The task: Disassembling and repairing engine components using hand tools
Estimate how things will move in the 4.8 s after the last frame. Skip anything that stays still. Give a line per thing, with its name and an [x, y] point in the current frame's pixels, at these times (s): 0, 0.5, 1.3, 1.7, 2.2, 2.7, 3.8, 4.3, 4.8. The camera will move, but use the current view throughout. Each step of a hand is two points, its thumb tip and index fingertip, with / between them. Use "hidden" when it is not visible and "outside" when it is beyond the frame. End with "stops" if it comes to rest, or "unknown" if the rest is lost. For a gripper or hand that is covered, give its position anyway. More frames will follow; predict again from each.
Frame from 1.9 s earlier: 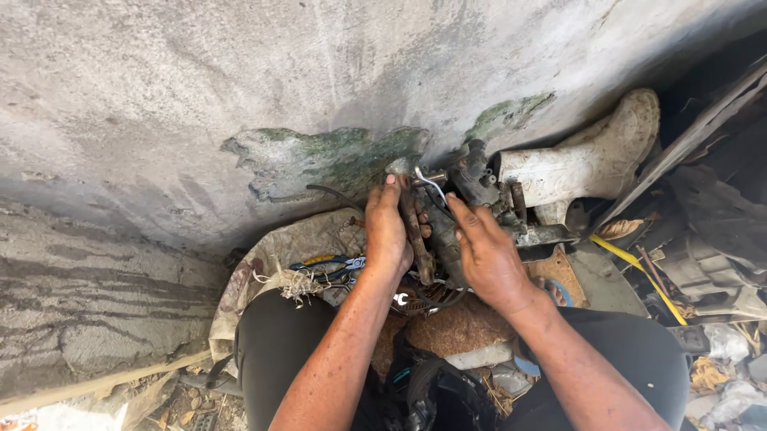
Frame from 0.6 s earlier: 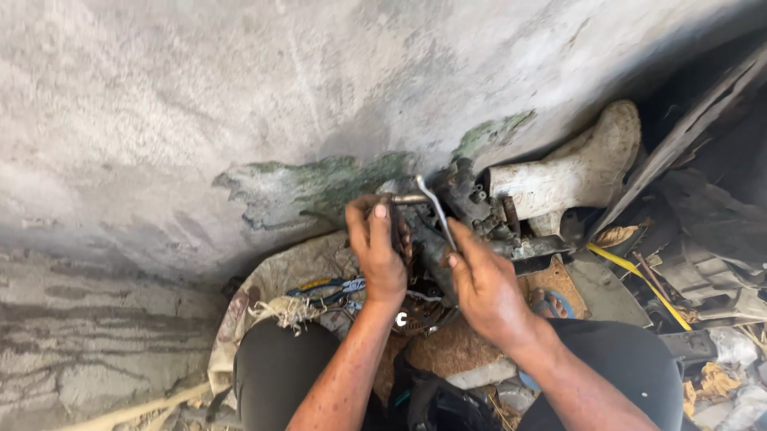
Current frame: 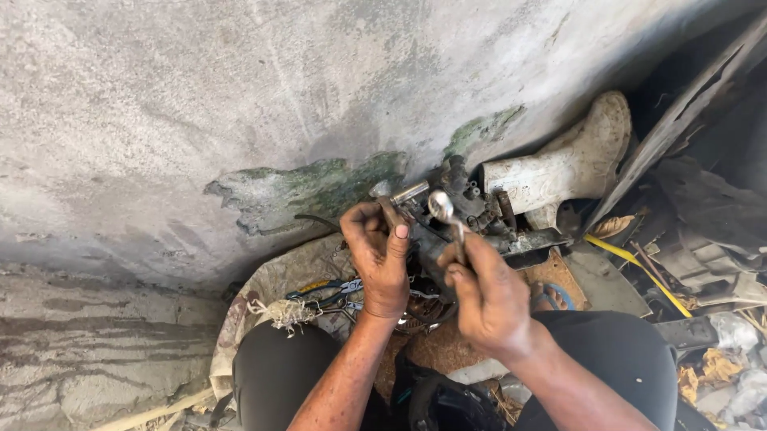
silver offset ring wrench: [457, 233] [433, 218] [432, 256] [431, 267] [430, 234] [447, 231] hidden [468, 225] [458, 225]
rusty metal bracket with stud: [393, 218] [392, 211] [407, 268] [410, 273] [391, 251] [387, 215] [366, 198] [382, 181] [387, 179]
left hand: [399, 224]/[376, 210] [397, 223]/[377, 204] [382, 208]/[405, 223] [388, 207]/[406, 227] [368, 205]/[377, 213] [386, 220]/[381, 200] [384, 205]/[377, 188] [382, 183]/[374, 184] [386, 182]/[380, 177]
right hand: [459, 268]/[449, 235] [435, 251]/[428, 217] [441, 264]/[445, 249] [446, 270]/[450, 258] [442, 268]/[433, 242] [446, 254]/[434, 229] [496, 217]/[492, 217] [469, 239]/[458, 223] [466, 235]/[456, 226]

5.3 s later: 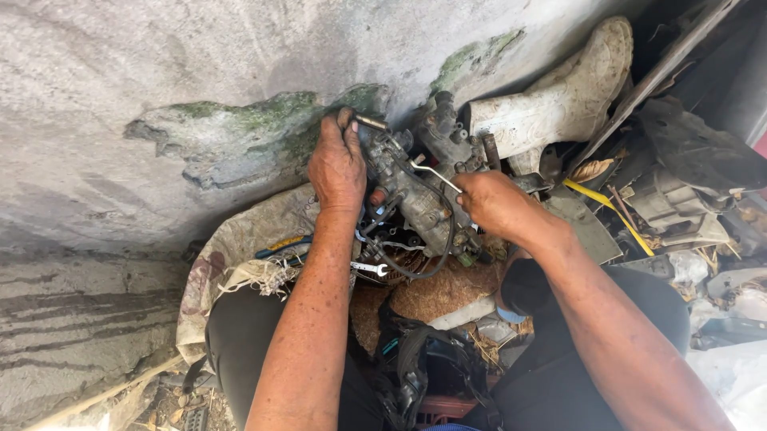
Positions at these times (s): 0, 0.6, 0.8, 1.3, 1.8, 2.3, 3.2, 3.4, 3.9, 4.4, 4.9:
silver offset ring wrench: [447, 181] [451, 178] [463, 175] [438, 172] [437, 172] [440, 167] [428, 196] [436, 180] [442, 189] [441, 190] [488, 184]
rusty metal bracket with stud: [354, 121] [348, 118] [347, 122] [352, 128] [341, 127] [293, 123] [295, 181] [300, 192] [332, 229] [350, 229] [347, 221]
left hand: [351, 124]/[346, 114] [348, 122]/[344, 112] [348, 124]/[345, 116] [358, 133]/[351, 115] [346, 135]/[339, 116] [295, 130]/[297, 118] [301, 183]/[290, 179] [293, 185]/[293, 188] [314, 184]/[316, 187] [334, 192]/[337, 194] [326, 179]/[325, 171]
right hand: [460, 200]/[451, 192] [464, 204]/[454, 192] [479, 202]/[467, 189] [424, 205]/[432, 187] [432, 201]/[437, 192] [441, 192]/[450, 190] [438, 226]/[438, 212] [450, 204]/[448, 191] [458, 207]/[457, 194] [452, 206]/[453, 194] [484, 214]/[488, 209]

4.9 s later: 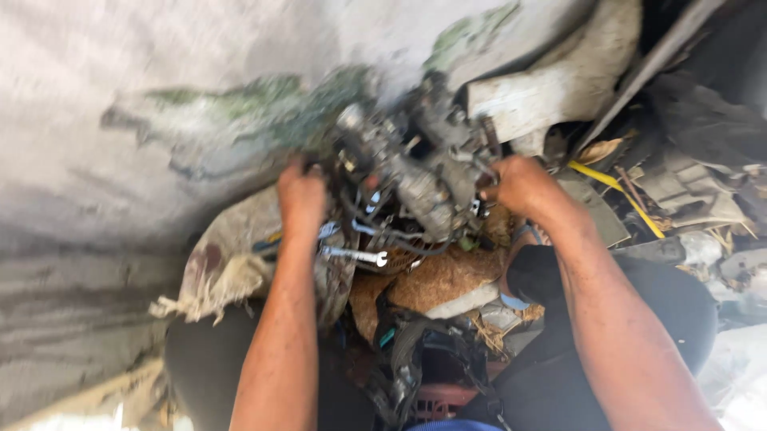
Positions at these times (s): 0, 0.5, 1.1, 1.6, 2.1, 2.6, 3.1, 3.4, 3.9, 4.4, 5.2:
silver offset ring wrench: [485, 165] [532, 169] [538, 164] [693, 82] [640, 47] [635, 76] [591, 93] [606, 88] [593, 109] [552, 136] [536, 140]
grey intake manifold with throttle body: [425, 165] [425, 169] [431, 163] [522, 110] [490, 100] [490, 105] [489, 108] [491, 92] [492, 109] stops
left hand: [318, 164]/[317, 157] [371, 123]/[334, 123] [402, 123]/[353, 111] [421, 134]/[369, 86] [404, 158]/[355, 113] [413, 156]/[386, 110] [410, 169]/[402, 120] [412, 144]/[417, 116] [479, 156]/[487, 134] [399, 193]/[400, 180] [347, 218]/[347, 213]
right hand: [481, 197]/[485, 191] [502, 180]/[508, 185] [499, 152]/[491, 168] [626, 78]/[635, 55] [592, 40]/[595, 25] [582, 77]/[589, 55] [547, 109]/[555, 103] [559, 104]/[557, 95] [574, 138]/[568, 136] [548, 162]/[550, 170] [545, 163]/[534, 166]

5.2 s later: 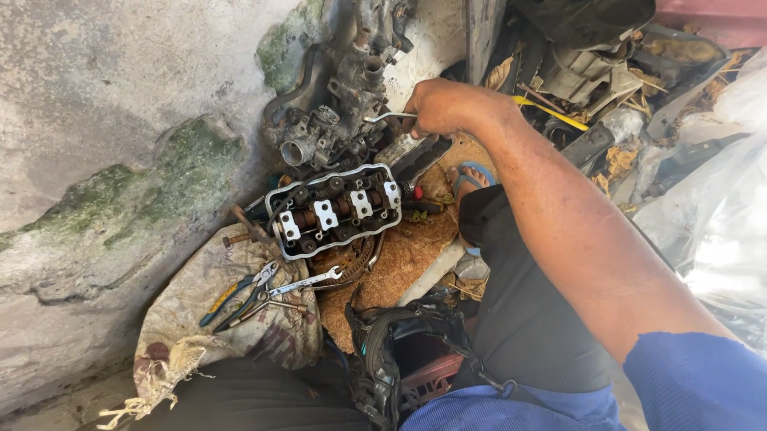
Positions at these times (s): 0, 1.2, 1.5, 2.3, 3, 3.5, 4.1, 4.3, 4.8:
silver offset ring wrench: [401, 115] [392, 148] [397, 160] [417, 180] [410, 183] [408, 180] [407, 183] [406, 183] [405, 159]
rusty metal bracket with stud: [258, 233] [258, 233] [258, 233] [258, 233] [258, 233] [258, 233] [258, 233] [258, 233] [246, 270]
left hand: [278, 261]/[275, 257] [232, 320]/[233, 319] [302, 293]/[306, 282] [302, 274]/[287, 280] [305, 269]/[286, 278] [314, 273]/[289, 274] [306, 281]/[288, 286] [313, 274]/[291, 277] [285, 282]/[286, 278]
right hand: [419, 133]/[413, 139] [408, 163]/[415, 161] [413, 179]/[415, 176] [412, 191]/[417, 187] [402, 190]/[405, 188] [409, 194]/[408, 192] [409, 193]/[410, 192] [407, 196]/[404, 194] [407, 170]/[408, 158]

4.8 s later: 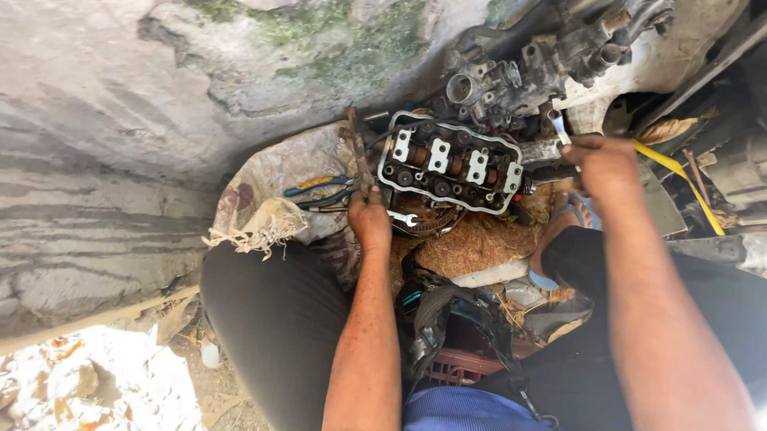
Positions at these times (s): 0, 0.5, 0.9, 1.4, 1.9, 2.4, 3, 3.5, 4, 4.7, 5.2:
silver offset ring wrench: [566, 141] [574, 147] [562, 148] [671, 75] [632, 84] [616, 92] [568, 126] [551, 138] [548, 144] [545, 151] [544, 152]
rusty metal bracket with stud: [361, 156] [356, 157] [369, 137] [516, 132] [519, 124] [526, 92] stops
left hand: [374, 188]/[374, 187] [362, 183]/[366, 179] [354, 167]/[362, 174] [511, 167]/[522, 162] [532, 166]/[540, 157] [619, 162]/[589, 135] [379, 167]/[354, 136] [410, 179]/[379, 162] stops
right hand: [562, 153]/[567, 142] [583, 160]/[578, 148] [580, 158]/[569, 149] [663, 93]/[675, 68] [632, 106]/[640, 90] [613, 112]/[618, 92] [576, 143]/[569, 121] [565, 152]/[556, 132] [562, 157]/[554, 136] [557, 161]/[549, 140] [554, 161]/[545, 141]

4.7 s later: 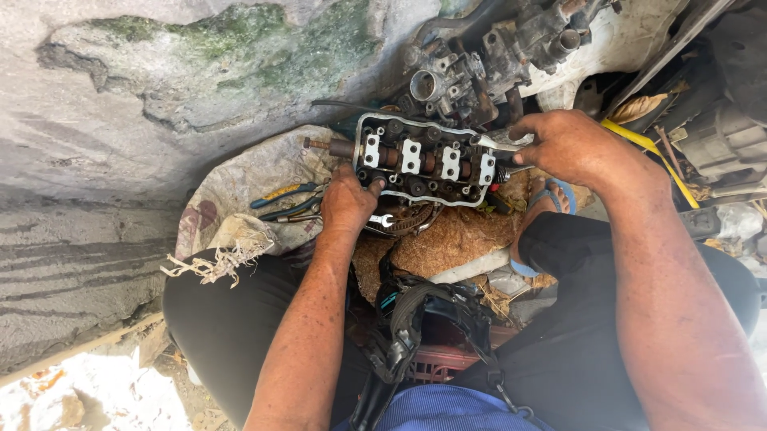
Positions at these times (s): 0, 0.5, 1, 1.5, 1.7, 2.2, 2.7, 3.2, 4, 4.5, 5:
silver offset ring wrench: [509, 147] [508, 148] [501, 143] [495, 152] [494, 153] [493, 157] [495, 157] [497, 164] [493, 165] [524, 147] [536, 163]
left hand: [380, 181]/[351, 171] [380, 181]/[352, 170] [378, 183]/[352, 178] [379, 183]/[348, 170] [379, 183]/[350, 174] [379, 182]/[351, 173] [379, 181]/[354, 175] [377, 189]/[355, 174] [375, 190]/[355, 178] [328, 171]/[330, 172] [339, 138]/[341, 141]
right hand: [520, 157]/[512, 135] [517, 158]/[509, 136] [512, 155]/[508, 139] [510, 163]/[503, 155] [511, 164]/[499, 159] [508, 164]/[502, 156] [511, 165]/[502, 158] [513, 168]/[505, 167] [513, 168]/[500, 165] [523, 169]/[539, 161] [502, 172]/[509, 173]

